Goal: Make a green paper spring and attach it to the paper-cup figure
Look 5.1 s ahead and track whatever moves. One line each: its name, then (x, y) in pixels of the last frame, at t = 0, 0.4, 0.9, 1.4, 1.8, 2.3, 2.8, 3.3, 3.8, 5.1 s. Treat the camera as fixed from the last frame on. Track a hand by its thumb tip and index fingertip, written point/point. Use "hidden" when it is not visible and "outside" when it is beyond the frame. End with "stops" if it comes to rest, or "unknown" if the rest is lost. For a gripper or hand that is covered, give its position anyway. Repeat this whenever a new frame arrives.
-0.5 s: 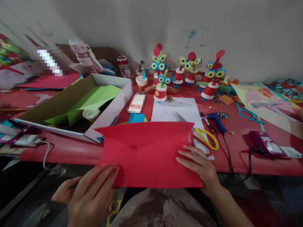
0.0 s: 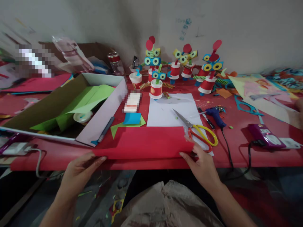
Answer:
red paper sheet: (144, 144) (143, 145) (144, 142) (144, 143) (146, 143) (147, 143) (150, 142) (145, 143) (147, 143) (143, 130)
right hand: (182, 151)/(184, 136) (181, 147)/(176, 141) (178, 141)/(175, 134) (178, 141)/(175, 134) (176, 141)/(176, 134) (179, 142)/(173, 135) (158, 170)/(150, 151) (158, 178)/(154, 150) (172, 173)/(178, 146) (188, 147)/(195, 130)

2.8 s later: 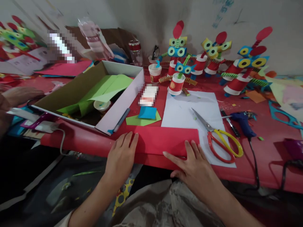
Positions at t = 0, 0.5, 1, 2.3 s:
red paper sheet: (165, 141) (159, 141) (162, 141) (163, 129)
left hand: (130, 147)/(137, 134) (129, 156)/(156, 153) (115, 157)/(133, 149) (151, 137)/(149, 130)
right hand: (171, 171)/(165, 150) (170, 179)/(169, 150) (186, 178)/(196, 151) (213, 157)/(224, 138)

